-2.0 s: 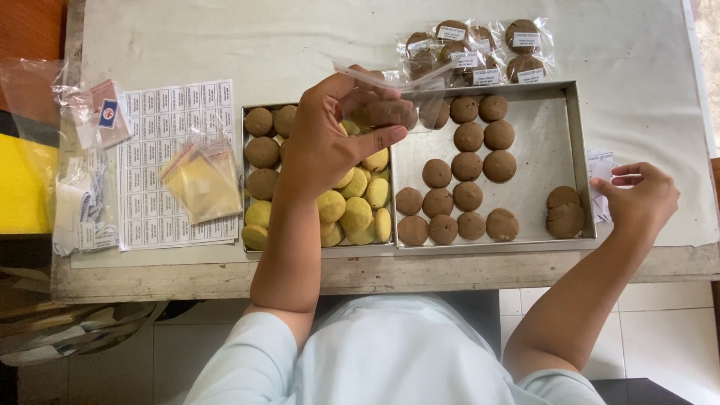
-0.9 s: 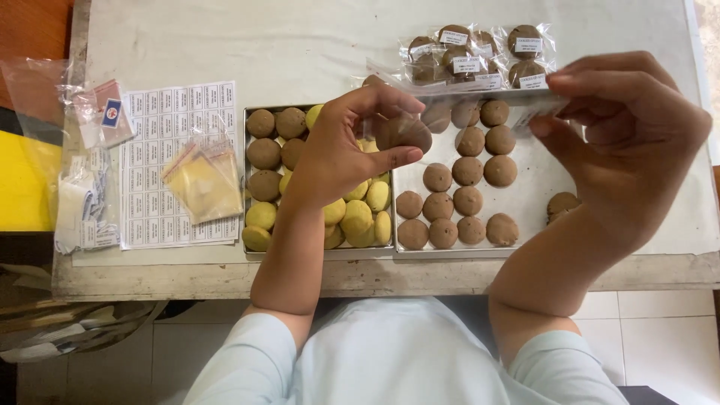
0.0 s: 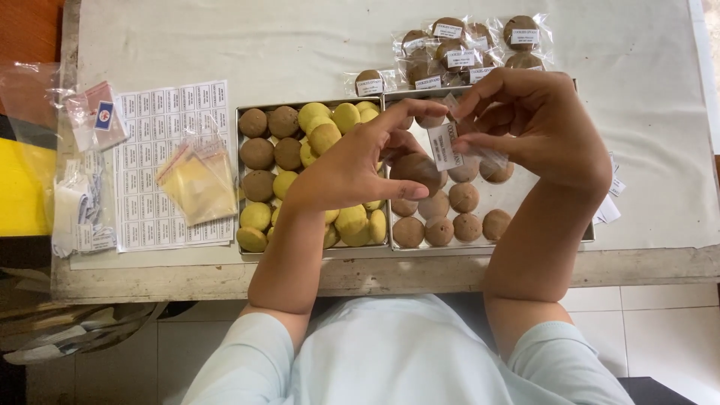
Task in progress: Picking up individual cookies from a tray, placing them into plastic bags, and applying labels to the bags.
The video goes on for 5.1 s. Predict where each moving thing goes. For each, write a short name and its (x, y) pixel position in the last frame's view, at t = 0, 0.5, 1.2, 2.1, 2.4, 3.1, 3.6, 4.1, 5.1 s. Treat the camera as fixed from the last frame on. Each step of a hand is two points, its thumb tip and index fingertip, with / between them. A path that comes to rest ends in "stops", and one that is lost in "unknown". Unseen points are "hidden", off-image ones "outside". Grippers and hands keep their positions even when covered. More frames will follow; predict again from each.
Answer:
clear bag with brown cookie: (421, 166) (421, 172) (426, 165) (427, 154) (430, 153) stops
white printed paper label: (446, 146) (440, 165) (431, 165) (428, 167) (429, 169) (423, 170) (421, 173) (418, 175) (416, 177)
left hand: (429, 195)/(446, 120) (432, 198)/(449, 115) (424, 193)/(441, 93) (432, 185)/(432, 82) (432, 179)/(440, 87) (415, 127)/(432, 86) (415, 126)/(411, 123) (418, 128)/(413, 128) (419, 131)/(415, 132)
right hand: (457, 148)/(459, 116) (446, 163)/(464, 143) (569, 132)/(475, 121) (471, 194)/(444, 154) (466, 186)/(439, 155) (461, 160)/(431, 158) (466, 155)/(426, 157) (466, 170)/(420, 160) (466, 166)/(412, 160)

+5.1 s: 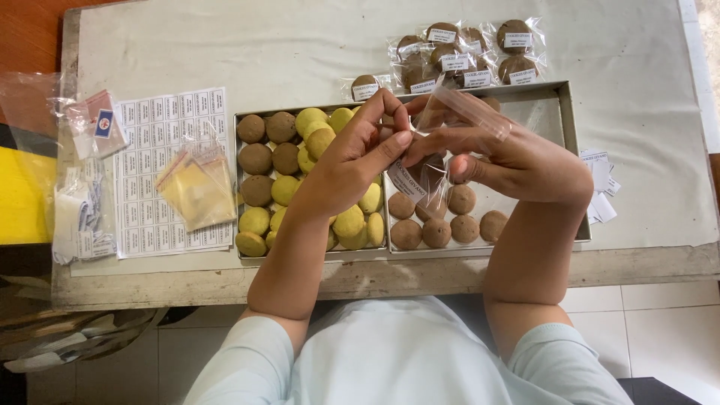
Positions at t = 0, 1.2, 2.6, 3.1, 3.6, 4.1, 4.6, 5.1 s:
clear bag with brown cookie: (425, 160) (416, 112) (394, 105) (393, 105) (402, 111) (410, 103) (414, 99) (415, 98)
white printed paper label: (407, 180) (418, 135) hidden (391, 122) (405, 135) (412, 130) (410, 125) (408, 123)
left hand: (409, 135)/(406, 136) (392, 97)/(383, 111) (369, 99)/(362, 78) (356, 89)/(362, 93) (366, 93)/(368, 101) (401, 125)/(367, 61) (394, 114)/(385, 68) (386, 108)/(392, 86)
right hand: (455, 169)/(403, 164) (435, 86)/(453, 85) (420, 95)/(433, 82) (418, 89)/(434, 78) (429, 83)/(450, 90) (432, 81)/(453, 74) (414, 122)/(447, 53) (409, 115)/(453, 52)

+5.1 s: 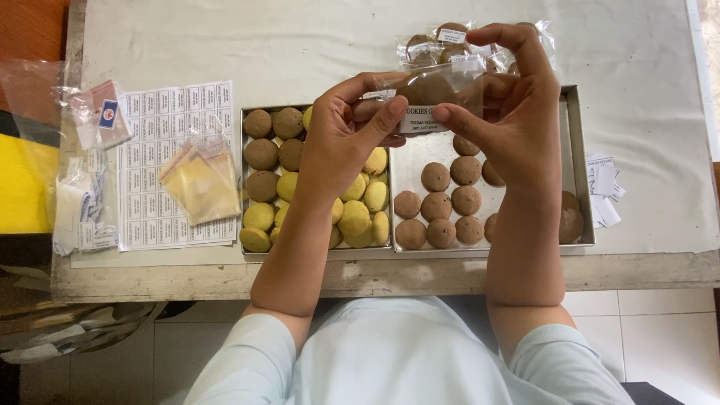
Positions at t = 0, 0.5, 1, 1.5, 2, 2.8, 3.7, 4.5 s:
clear bag with brown cookie: (431, 94) (429, 99) (428, 97) (425, 87) (432, 99) (431, 100) (349, 45) (369, 52)
white printed paper label: (423, 120) (423, 125) (427, 119) (424, 109) (430, 121) (433, 120) (353, 50) (373, 58)
left hand: (403, 103)/(407, 82) (380, 86)/(404, 92) (420, 124)/(409, 86) (416, 120)/(404, 82) (428, 135)/(416, 92) (419, 140)/(415, 79) (342, 52)/(333, 39) (358, 59)/(350, 53)
right hand: (425, 112)/(472, 49) (430, 119)/(470, 47) (444, 94)/(485, 38) (448, 102)/(500, 38) (434, 120)/(487, 38) (444, 105)/(480, 36) (569, 53)/(638, 14) (567, 65)/(633, 20)

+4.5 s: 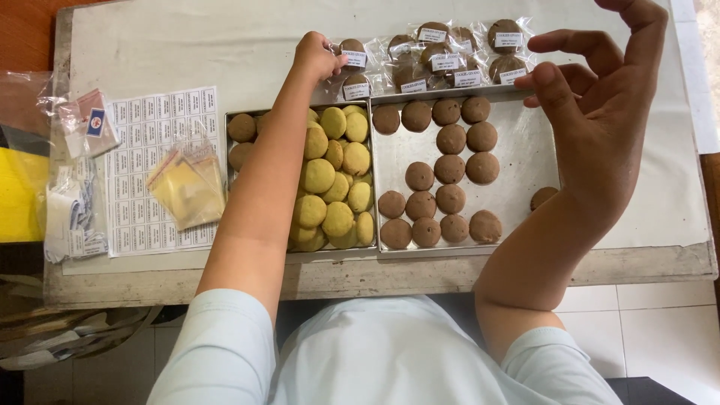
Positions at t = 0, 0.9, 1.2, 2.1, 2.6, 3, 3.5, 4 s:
clear plastic bag: hidden (190, 189) (196, 189) (192, 188) (180, 195) (143, 176) (372, 136) (397, 126)
left hand: (345, 60)/(336, 54) (192, 181)/(160, 173) (178, 196)/(166, 182) (174, 195)/(160, 197) (144, 184)/(137, 190) (95, 166)/(103, 174) (358, 138)/(351, 112) (398, 141)/(392, 110)
right hand: (533, 61)/(596, 14) (560, 56)/(609, 25) (560, 57)/(610, 24) (563, 60)/(614, 29) (561, 60)/(615, 27) (557, 59)/(608, 24) (402, 156)/(405, 91) (413, 136)/(421, 107)

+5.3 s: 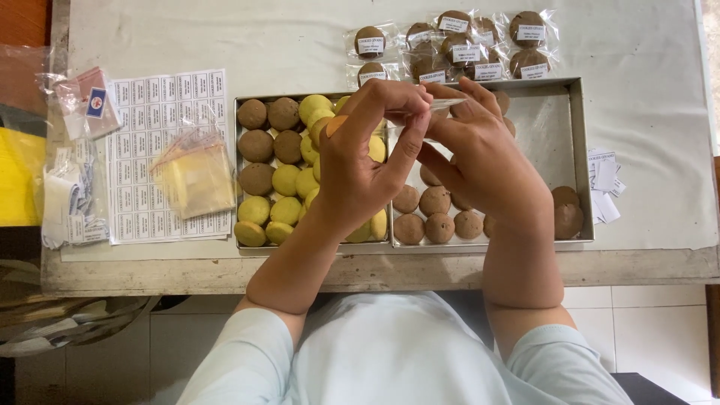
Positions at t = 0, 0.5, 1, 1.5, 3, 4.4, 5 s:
clear plastic bag: (433, 107) (429, 114) (444, 117) (412, 119) (404, 97) (399, 95) (403, 108)
round brown cookie: hidden hidden hidden hidden (433, 108) (473, 61) (430, 104)
left hand: (423, 114)/(424, 113) (426, 116)/(424, 115) (431, 128)/(430, 131) (432, 134)/(439, 100) (377, 95)/(407, 86) (378, 98)/(404, 86) (394, 109)/(417, 96)
right hand: (420, 141)/(404, 121) (405, 162)/(398, 139) (417, 147)/(407, 154) (413, 139)/(422, 145) (431, 120)/(448, 99) (480, 65)/(478, 50) (442, 101)/(447, 89)

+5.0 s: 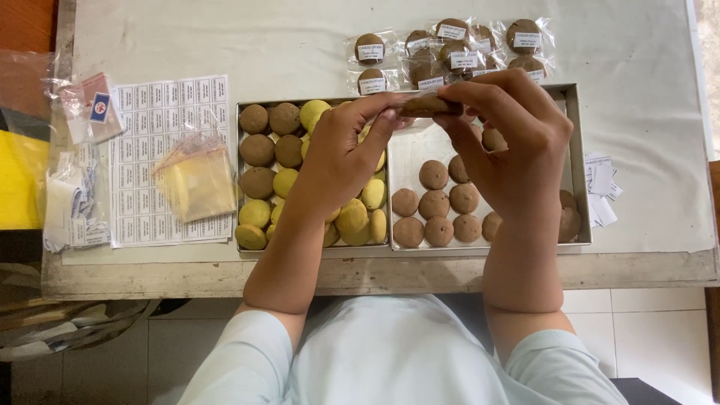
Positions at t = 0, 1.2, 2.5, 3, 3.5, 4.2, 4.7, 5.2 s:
clear plastic bag: (403, 110) (421, 133) (421, 144) (426, 142) (420, 138) (450, 93) (463, 59) (430, 65)
round brown cookie: (430, 107) (428, 129) (426, 162) (423, 163) (415, 152) (430, 123) (448, 94) (437, 92)
left hand: (395, 111)/(417, 99) (437, 146)/(440, 80) (430, 158)/(439, 76) (427, 139)/(434, 70) (423, 130)/(432, 128) (422, 100)/(381, 49) (462, 141)/(446, 76) (437, 126)/(433, 89)
right hand: (441, 104)/(446, 92) (443, 115)/(439, 104) (426, 127)/(439, 125) (421, 126)/(442, 124) (420, 120)/(442, 126) (433, 114)/(446, 96) (486, 103)/(476, 67) (447, 97)/(494, 46)

